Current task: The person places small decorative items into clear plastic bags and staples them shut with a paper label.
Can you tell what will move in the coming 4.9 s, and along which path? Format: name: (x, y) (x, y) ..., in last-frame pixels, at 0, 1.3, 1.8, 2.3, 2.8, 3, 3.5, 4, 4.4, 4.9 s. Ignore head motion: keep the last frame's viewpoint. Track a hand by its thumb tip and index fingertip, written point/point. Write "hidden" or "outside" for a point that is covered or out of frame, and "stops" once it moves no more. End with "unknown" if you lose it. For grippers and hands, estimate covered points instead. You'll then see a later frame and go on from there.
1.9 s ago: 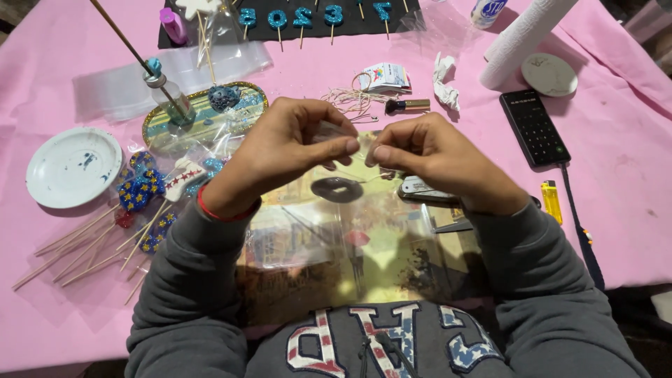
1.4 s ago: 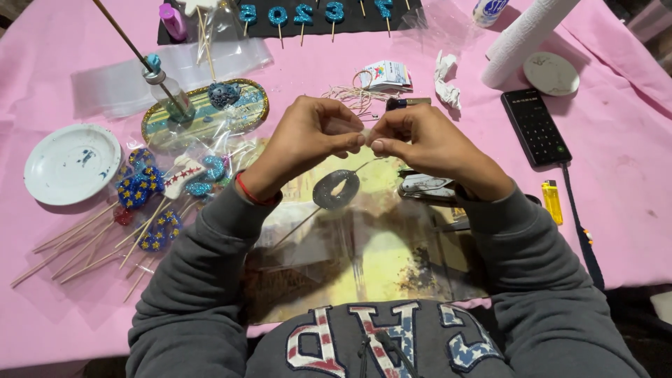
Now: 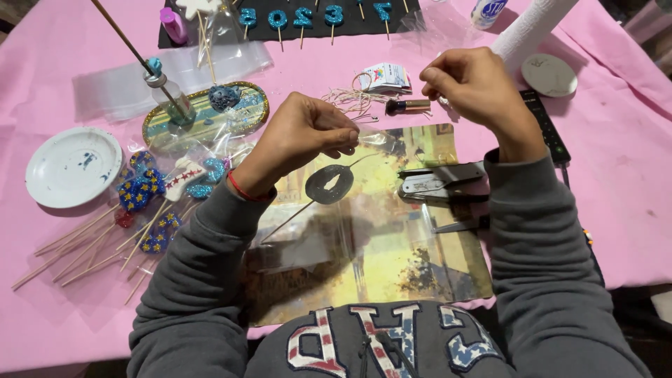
silver glitter zero candle in clear bag: (330, 184) (325, 181) (325, 184) (331, 198) (330, 192) (329, 191) (332, 192) (330, 189) stops
printed paper label: hidden (395, 57) (411, 97) (389, 149) (362, 137) (363, 138) (374, 143) (370, 142) (367, 136) (365, 138)
left hand: (356, 135)/(357, 131) (353, 134)/(354, 129) (354, 138)/(354, 135) (364, 158)/(366, 155) (362, 153)/(363, 149) (359, 153)/(363, 148) (353, 144)/(355, 135) (348, 136)/(347, 139) (347, 131)/(347, 135) (348, 126)/(346, 131)
right hand: (426, 75)/(423, 80) (395, 69)/(402, 47) (410, 115)/(427, 83) (380, 153)/(367, 146) (366, 140)/(378, 108) (369, 139)/(367, 125) (382, 139)/(373, 132) (377, 135)/(373, 135) (377, 131)/(371, 126) (375, 134)/(368, 126)

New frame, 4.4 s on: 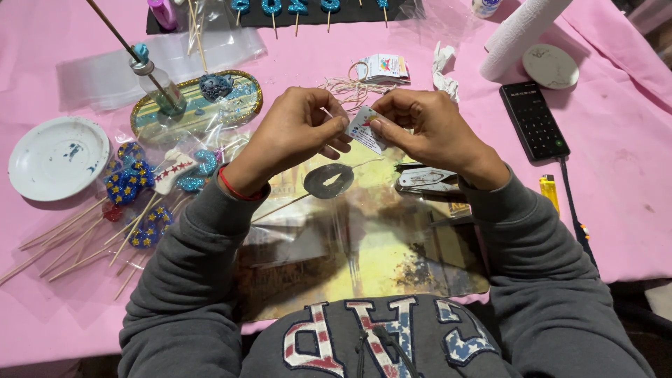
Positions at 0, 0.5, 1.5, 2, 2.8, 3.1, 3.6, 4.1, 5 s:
silver glitter zero candle in clear bag: (329, 181) (327, 181) (320, 174) (320, 170) (318, 173) (320, 174) (319, 171) (323, 173) (332, 176)
metal plier stapler: (433, 182) (433, 182) (433, 182) (436, 176) (412, 120) (403, 139) (398, 140) (416, 115) (398, 134)
left hand: (346, 123)/(345, 127) (346, 118)/(344, 123) (353, 134)/(350, 124) (352, 132)/(352, 123) (348, 146)/(352, 139) (348, 145)/(351, 141) (350, 143)/(354, 137) (353, 143)/(353, 138) (356, 143)/(360, 138)
right hand: (376, 124)/(370, 119) (374, 127)/(366, 118) (398, 111)/(394, 101) (461, 195)/(446, 159) (436, 106)/(448, 96) (421, 120)/(427, 107) (409, 105)/(423, 105) (453, 107)/(445, 91) (433, 122)/(426, 105)

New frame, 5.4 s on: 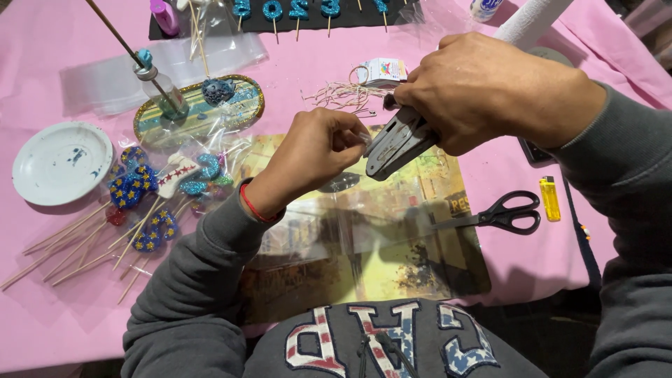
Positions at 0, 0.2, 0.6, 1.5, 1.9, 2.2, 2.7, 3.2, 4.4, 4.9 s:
silver glitter zero candle in clear bag: (340, 181) (341, 182) (334, 182) (356, 169) (352, 135) (338, 121) (366, 88) (222, 2) (211, 16) (211, 16)
printed paper label: (371, 142) (368, 144) (373, 133) (388, 105) (346, 45) (329, 44) (393, 64) hidden hidden hidden
metal plier stapler: (404, 143) (403, 145) (401, 147) (413, 201) (430, 185) stops
left hand: (359, 149)/(367, 146) (359, 152)/(367, 146) (357, 150)/(362, 146) (354, 110)/(361, 97) (321, 67)/(322, 57) (308, 60)/(307, 54) (360, 128)/(347, 110) outside (245, 174)/(228, 165) (312, 208)/(300, 182)
right hand: (434, 128)/(435, 111) (431, 125)/(438, 116) (430, 125)/(444, 121) (416, 235)/(405, 174) (350, 218)/(336, 199) (346, 202)/(332, 188) (364, 159)/(360, 144) (345, 209)/(336, 200) (336, 261)/(340, 257) (341, 241)/(344, 232)

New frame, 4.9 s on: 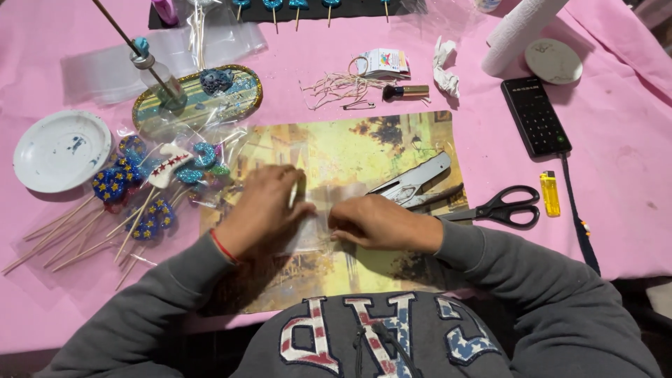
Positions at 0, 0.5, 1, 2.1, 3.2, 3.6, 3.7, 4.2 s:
empty clear plastic bag: (320, 218) (326, 218) (326, 222) (329, 165) (348, 166) stops
bunch of bagged white candles: (196, 16) (196, 16) (196, 16) (196, 16) outside outside outside outside
left hand: (308, 205)/(297, 179) (328, 241)/(321, 204) (318, 252)/(307, 227) (287, 171)/(294, 153) outside outside (191, 1)/outside outside
right hand: (336, 237)/(340, 229) (335, 235)/(326, 186) (344, 223)/(346, 215) (379, 152)/(380, 134) (407, 160)/(398, 155) stops

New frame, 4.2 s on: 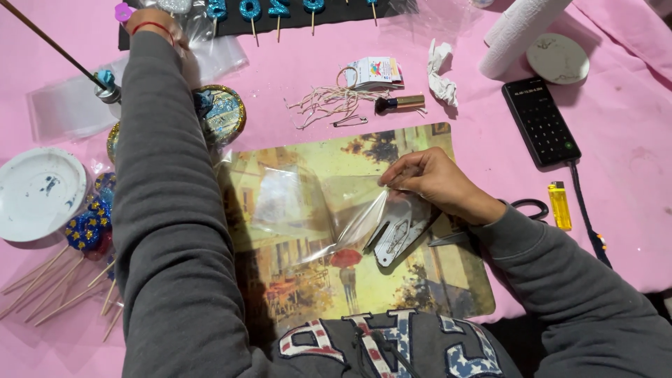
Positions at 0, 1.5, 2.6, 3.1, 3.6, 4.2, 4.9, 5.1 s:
silver glitter zero candle in clear bag: (175, 5) hidden hidden (321, 23) (314, 48) (297, 16) (307, 15) (318, 40)
printed paper label: hidden hidden hidden (414, 73) (401, 92) (406, 32) (412, 44) (407, 82)
empty clear plastic bag: (326, 212) (327, 211) (324, 213) (321, 212) (321, 216) (328, 230) stops
bunch of bagged white candles: (185, 23) (193, 18) hidden (363, 52) (353, 75) (348, 30) (352, 35) (356, 62)
pile of short white strings: (328, 104) (328, 104) (328, 104) (328, 104) (328, 104) (328, 104) (317, 137) (316, 140)
left hand: (174, 35)/(160, 27) outside unknown
right hand: (395, 187)/(384, 181) (391, 188)/(383, 178) (387, 191)/(379, 182) (382, 194)/(374, 190) (384, 196)/(373, 192) (387, 193)/(369, 166) (337, 144)/(338, 118) (342, 144)/(339, 119)

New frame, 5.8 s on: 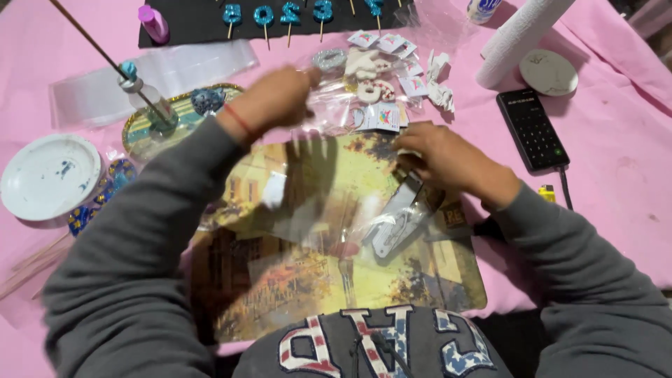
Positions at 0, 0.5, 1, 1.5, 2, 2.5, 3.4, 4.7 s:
empty clear plastic bag: (336, 210) (344, 214) (352, 206) (362, 204) (347, 176) (333, 188) (328, 185) (331, 178)
blue glitter number five candle: (232, 14) (232, 14) (232, 14) (232, 14) (232, 14) (232, 14) (232, 14) (251, 12)
left hand: (306, 111)/(312, 89) (329, 218)/(331, 178) (336, 219)/(338, 185) (345, 204)/(354, 198) (305, 184)/(326, 174) (303, 182)/(305, 180) (251, 57)/(264, 61) (219, 13)/(216, 15)
right hand: (401, 162)/(394, 151) (363, 217)/(362, 179) (375, 195)/(372, 188) (377, 178)/(372, 171) (387, 149)/(378, 128) (395, 159)/(393, 149) (403, 159)/(391, 150) (402, 158)/(393, 148)

